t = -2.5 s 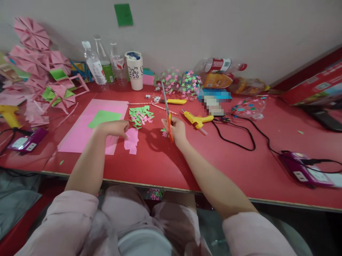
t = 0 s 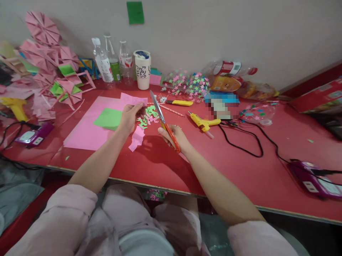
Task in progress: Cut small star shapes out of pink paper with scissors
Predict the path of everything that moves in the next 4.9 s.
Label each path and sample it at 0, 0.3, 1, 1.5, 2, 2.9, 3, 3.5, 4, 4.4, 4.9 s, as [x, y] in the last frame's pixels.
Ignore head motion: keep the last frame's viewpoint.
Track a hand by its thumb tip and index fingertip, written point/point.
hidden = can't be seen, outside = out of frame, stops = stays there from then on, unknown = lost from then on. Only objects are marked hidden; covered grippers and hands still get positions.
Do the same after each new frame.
pink paper strip: [134, 100] [129, 98] [128, 97] [129, 97] [129, 97] [128, 96] [128, 96] [128, 99] [134, 101] [134, 101] [140, 105]
left hand: [143, 102]/[145, 110] [139, 100]/[140, 108] [138, 100]/[140, 106] [139, 100]/[142, 109] [139, 100]/[142, 108] [139, 101]/[141, 109] [139, 102]/[141, 109] [135, 100]/[137, 107] [138, 96]/[142, 107] [141, 99]/[144, 109] [140, 104]/[139, 100]
right hand: [155, 128]/[165, 136] [154, 131]/[163, 138] [153, 132]/[161, 140] [153, 130]/[161, 140] [153, 129]/[161, 140] [154, 129]/[162, 140] [153, 130]/[162, 140] [153, 130]/[163, 140] [157, 128]/[161, 140] [157, 127]/[160, 140] [158, 126]/[164, 138]

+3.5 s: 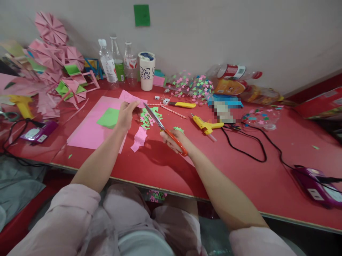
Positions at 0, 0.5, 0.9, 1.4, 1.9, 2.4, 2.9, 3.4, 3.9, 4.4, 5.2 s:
orange-handled scissors: [162, 127] [163, 127] [163, 127] [165, 127] [163, 128] [161, 128] [161, 128] [162, 127] [171, 123] [164, 126] [161, 128]
pink paper strip: [133, 100] [139, 102] [139, 102] [144, 107] [143, 108] [144, 108] [144, 108] [145, 108] [152, 99] [139, 98] [137, 91]
left hand: [139, 101]/[140, 108] [142, 98]/[146, 108] [145, 100]/[147, 110] [144, 105]/[142, 101] [144, 105]/[143, 107] [145, 104]/[144, 107] [145, 105]/[144, 107] [146, 105]/[144, 108] [145, 105]/[140, 108] [139, 100]/[135, 105] [144, 103]/[143, 105]
right hand: [156, 132]/[166, 141] [161, 129]/[163, 142] [160, 129]/[163, 142] [162, 128]/[166, 140] [162, 131]/[164, 143] [158, 130]/[161, 144] [158, 129]/[162, 143] [157, 130]/[162, 142] [164, 124]/[168, 136] [158, 129]/[165, 140] [156, 132]/[163, 142]

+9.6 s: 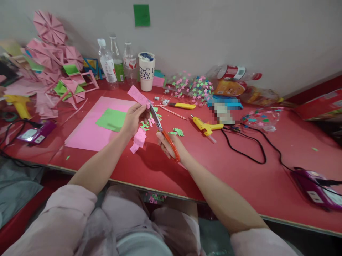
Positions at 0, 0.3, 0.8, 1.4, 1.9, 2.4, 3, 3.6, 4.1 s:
pink paper strip: [138, 96] [138, 96] [139, 96] [146, 91] [149, 94] [152, 99] [152, 98] [152, 98] [151, 94]
left hand: [148, 103]/[147, 110] [147, 103]/[147, 111] [147, 104]/[146, 111] [141, 99]/[141, 104] [140, 99]/[138, 105] [142, 102]/[141, 107] [142, 102]/[141, 106] [142, 101]/[141, 106] [142, 104]/[141, 108]

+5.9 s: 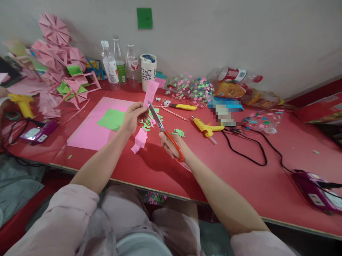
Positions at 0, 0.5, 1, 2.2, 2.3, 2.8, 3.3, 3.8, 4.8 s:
pink paper strip: [151, 93] [153, 104] [150, 108] stops
left hand: [148, 107]/[144, 112] [143, 101]/[143, 108] [142, 102]/[141, 107] stops

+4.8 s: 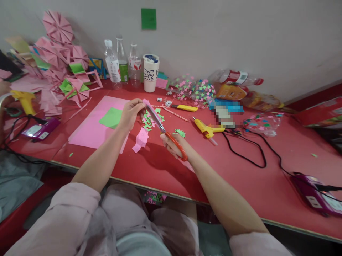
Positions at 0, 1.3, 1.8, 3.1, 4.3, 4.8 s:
pink paper strip: [151, 109] [161, 106] [161, 105] [148, 102] stops

